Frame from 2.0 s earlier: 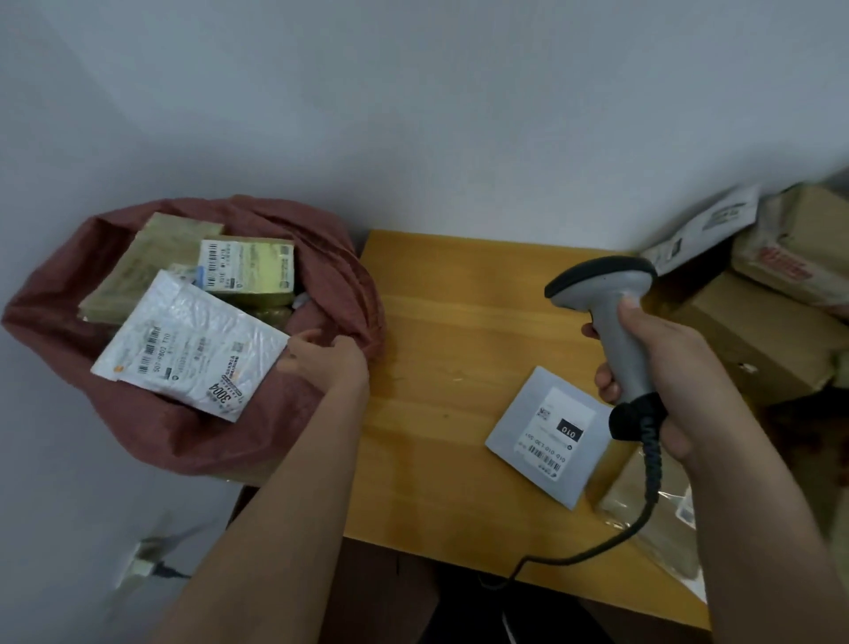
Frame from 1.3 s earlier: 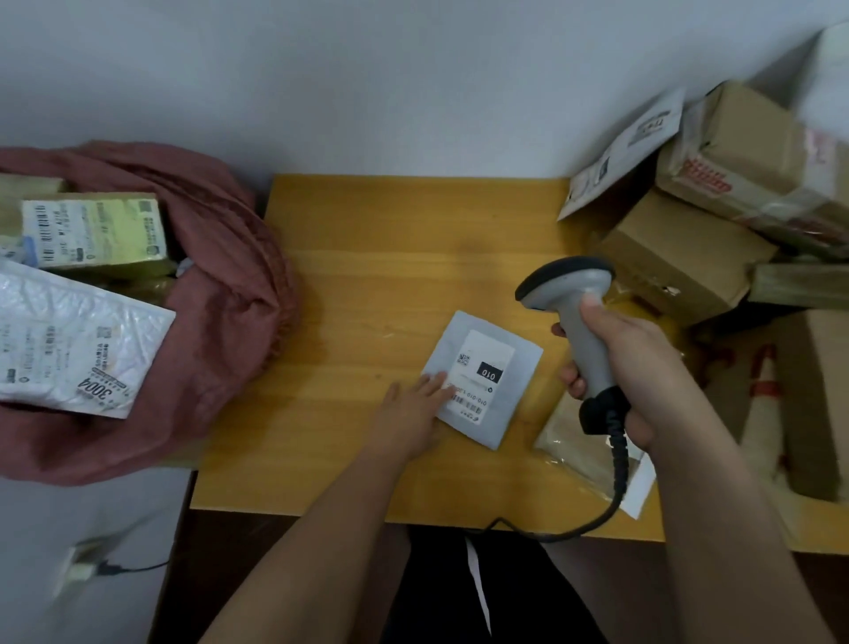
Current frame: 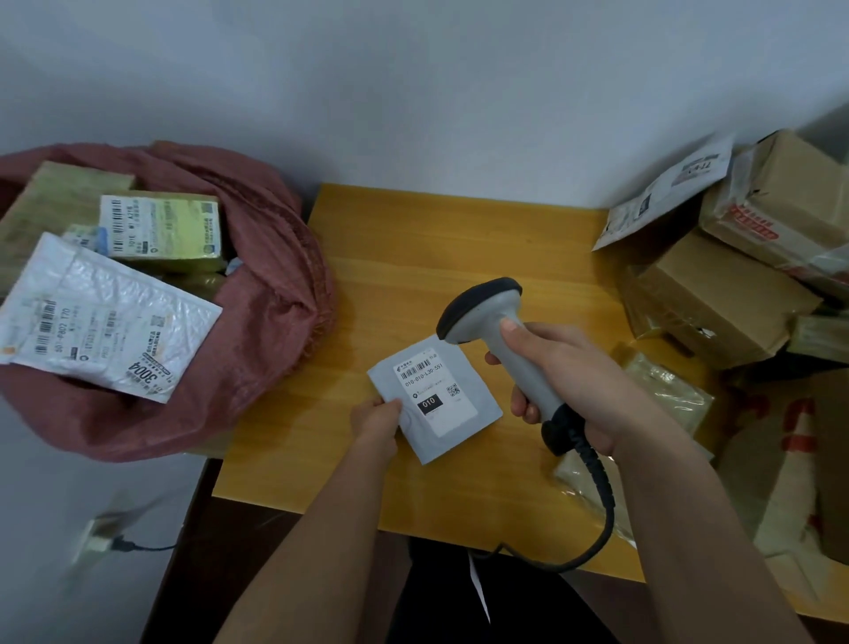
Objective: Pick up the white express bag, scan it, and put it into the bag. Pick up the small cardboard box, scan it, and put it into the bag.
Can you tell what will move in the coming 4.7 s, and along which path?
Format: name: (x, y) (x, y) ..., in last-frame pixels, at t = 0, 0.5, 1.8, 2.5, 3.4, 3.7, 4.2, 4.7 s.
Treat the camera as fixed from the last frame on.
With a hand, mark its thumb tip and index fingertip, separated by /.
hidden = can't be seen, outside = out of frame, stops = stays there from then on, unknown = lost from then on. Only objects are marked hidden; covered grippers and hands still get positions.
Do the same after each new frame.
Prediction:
gray barcode scanner: (508, 343) (515, 323) (305, 260) (568, 314) outside outside outside outside
white express bag: (435, 396) (437, 383) outside (36, 229) stops
small cardboard box with white and blue label: outside outside outside outside outside outside (836, 438) (675, 415)
left hand: (399, 407)/(396, 404) (409, 412)/(404, 404) (69, 255)/outside (397, 279)/(401, 268) outside outside/(808, 447) outside/(807, 429) (708, 442)/(653, 415)
right hand: (495, 314)/(483, 348) (508, 292)/(495, 339) (263, 237)/(276, 266) (539, 284)/(534, 303) outside outside outside outside

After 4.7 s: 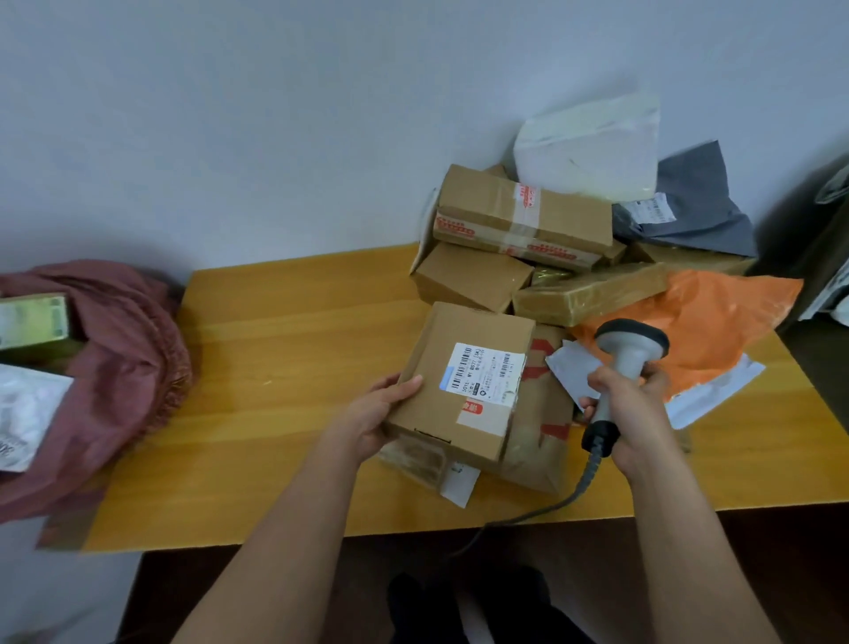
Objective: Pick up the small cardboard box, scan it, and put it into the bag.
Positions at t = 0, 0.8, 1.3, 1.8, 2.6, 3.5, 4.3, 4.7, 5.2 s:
gray barcode scanner: (624, 372) (470, 354) (325, 373) (266, 358) (271, 338) (214, 326) outside outside outside
small cardboard box with white and blue label: (463, 381) (341, 407) (299, 387) (298, 386) (303, 397) (158, 346) outside outside outside
red woven sack: (86, 385) (86, 385) (86, 385) (86, 385) (86, 385) (86, 385) (126, 411) (114, 415) (78, 391)
left hand: (426, 381)/(414, 378) (289, 401)/(284, 395) (302, 419)/(278, 440) (269, 433)/(247, 443) (280, 445)/(264, 452) (60, 390)/(88, 393) outside outside outside
right hand: (590, 372)/(624, 360) (446, 363)/(468, 342) (313, 356)/(316, 367) (252, 339)/(256, 361) (256, 318)/(261, 348) (189, 340)/(205, 322) outside outside outside

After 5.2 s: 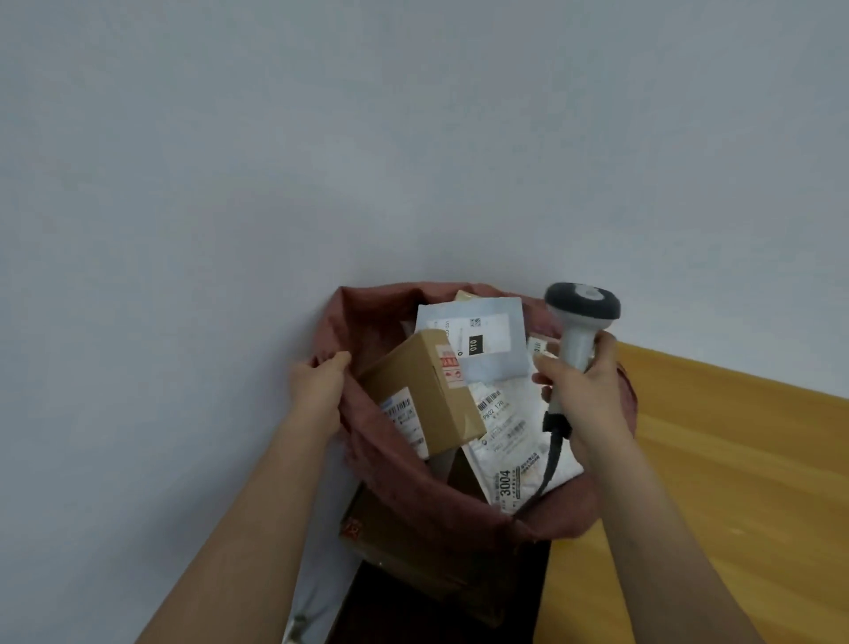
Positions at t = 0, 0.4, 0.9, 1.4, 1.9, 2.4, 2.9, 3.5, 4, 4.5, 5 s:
gray barcode scanner: (576, 343) (637, 437) (743, 286) (745, 220) (734, 225) (743, 277) (758, 375) outside hidden hidden outside
red woven sack: (471, 418) (478, 426) (487, 383) (480, 386) (477, 393) (478, 410) (475, 405) (392, 382) stops
left hand: (349, 355)/(346, 355) (384, 357)/(389, 356) (364, 270)/(375, 280) (369, 244)/(384, 251) (406, 242)/(417, 249) (409, 292)/(409, 300) (415, 317)/(370, 282) (663, 385)/(642, 343) outside outside outside
right hand: (537, 358)/(570, 331) (603, 442)/(651, 436) (690, 301)/(740, 282) (685, 242)/(735, 218) (686, 239)/(729, 220) (694, 288)/(739, 271) (704, 375)/(737, 366) outside unknown

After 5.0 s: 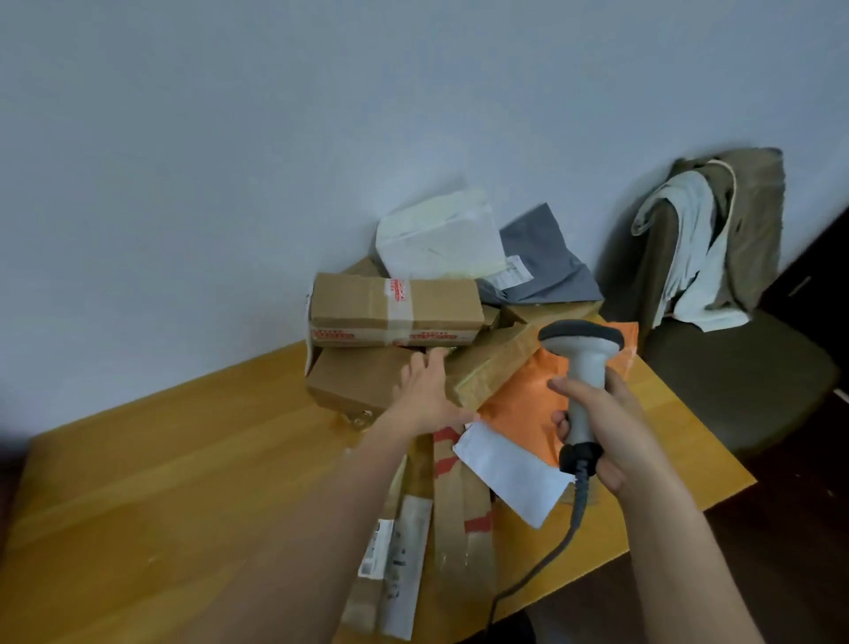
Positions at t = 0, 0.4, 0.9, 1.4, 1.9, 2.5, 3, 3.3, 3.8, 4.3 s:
gray barcode scanner: (582, 378) (577, 360) (534, 361) (435, 407) (198, 505) (71, 531) (27, 526) (1, 538) outside outside
small taped box with yellowish 060 label: (491, 363) (474, 364) (423, 375) (308, 411) (157, 557) (165, 575) (154, 577) (148, 579) (46, 561) outside
left hand: (477, 414)/(446, 350) (458, 399)/(448, 373) (395, 407)/(382, 378) (225, 463)/(234, 461) (126, 610)/(136, 613) (156, 633)/(159, 629) (150, 629)/(156, 631) (142, 630)/(157, 627) (44, 636)/(49, 618) outside
right hand: (549, 374)/(564, 361) (549, 362)/(559, 351) (506, 364)/(513, 353) (402, 409)/(417, 391) (170, 492)/(195, 493) (41, 519)/(60, 536) outside/(17, 530) outside outside outside

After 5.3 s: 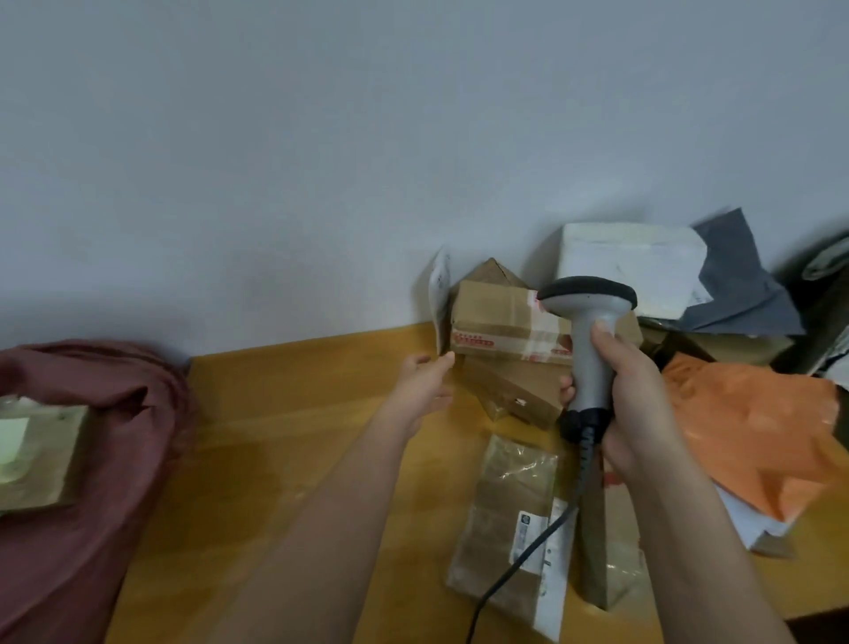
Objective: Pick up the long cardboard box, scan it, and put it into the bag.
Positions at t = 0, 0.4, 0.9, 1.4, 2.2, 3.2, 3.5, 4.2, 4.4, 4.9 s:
gray barcode scanner: (589, 343) (670, 329) (638, 308) (467, 348) (369, 389) (337, 417) (338, 410) (376, 397) (330, 380) (218, 445)
long cardboard box with red-printed tape: (537, 324) (536, 327) (505, 323) (348, 394) (309, 453) (315, 494) (318, 491) (301, 460) (159, 418) outside
left hand: (452, 353)/(430, 357) (477, 300)/(445, 336) (430, 308)/(425, 328) (296, 454)/(282, 425) (309, 523)/(289, 479) (351, 512)/(305, 523) (352, 512)/(314, 524) (360, 507)/(266, 483) (263, 476)/(138, 468) (18, 477)/outside
right hand: (584, 320)/(566, 324) (665, 308)/(648, 316) (635, 285)/(618, 295) (460, 325)/(445, 333) (355, 373)/(350, 382) (318, 399)/(320, 418) (321, 390)/(317, 412) (350, 387)/(352, 395) (302, 376)/(304, 377) (182, 448)/(184, 442)

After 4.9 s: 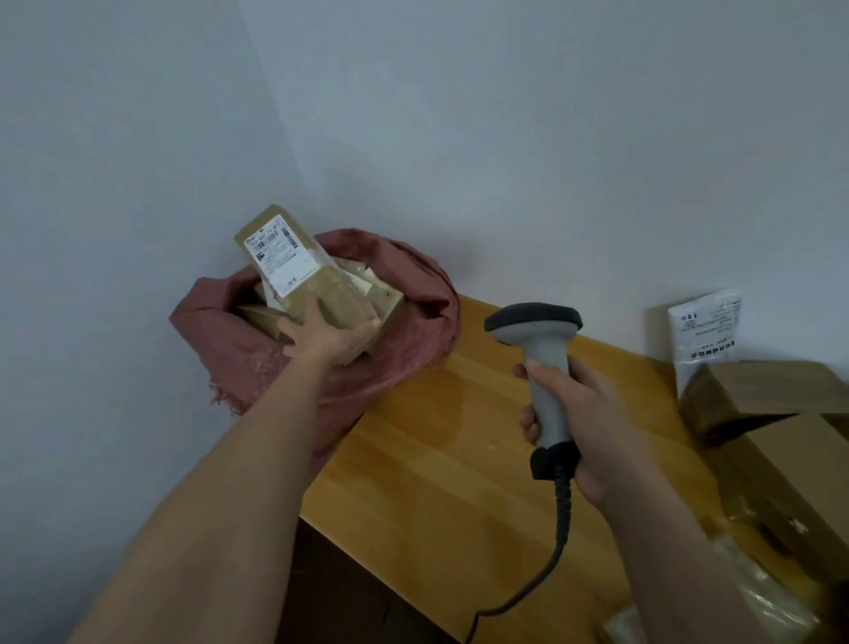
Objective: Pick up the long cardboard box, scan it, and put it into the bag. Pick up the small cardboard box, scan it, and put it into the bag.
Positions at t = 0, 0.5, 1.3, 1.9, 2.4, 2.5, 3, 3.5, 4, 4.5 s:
gray barcode scanner: (544, 372) (593, 378) outside (832, 539) (807, 525) (808, 518) (701, 484) (685, 474) (664, 469) (675, 446)
long cardboard box with red-printed tape: (308, 281) (315, 279) (399, 330) stops
flat tape-wrapped box with small barcode label: (723, 598) (723, 598) (711, 623) (619, 534) (606, 512) (609, 506) (567, 492) (534, 449) (543, 462) (539, 454)
flat white envelope with barcode: outside outside outside (661, 603) (708, 567) stops
left hand: (378, 317)/(312, 296) (383, 332)/(336, 302) (692, 618)/(665, 576) (574, 512)/(553, 490) (576, 566)/(565, 479) (588, 542)/(572, 494) (536, 532)/(534, 519) (514, 486)/(519, 486) (486, 449)/(485, 458) (483, 436)/(488, 445)
right hand: (521, 359)/(517, 355) (568, 362)/(566, 361) outside (810, 508)/(799, 507) (781, 495)/(772, 497) (781, 488)/(769, 489) (697, 455)/(676, 470) (678, 450)/(658, 462) (658, 446)/(638, 455) (680, 423)/(647, 445)

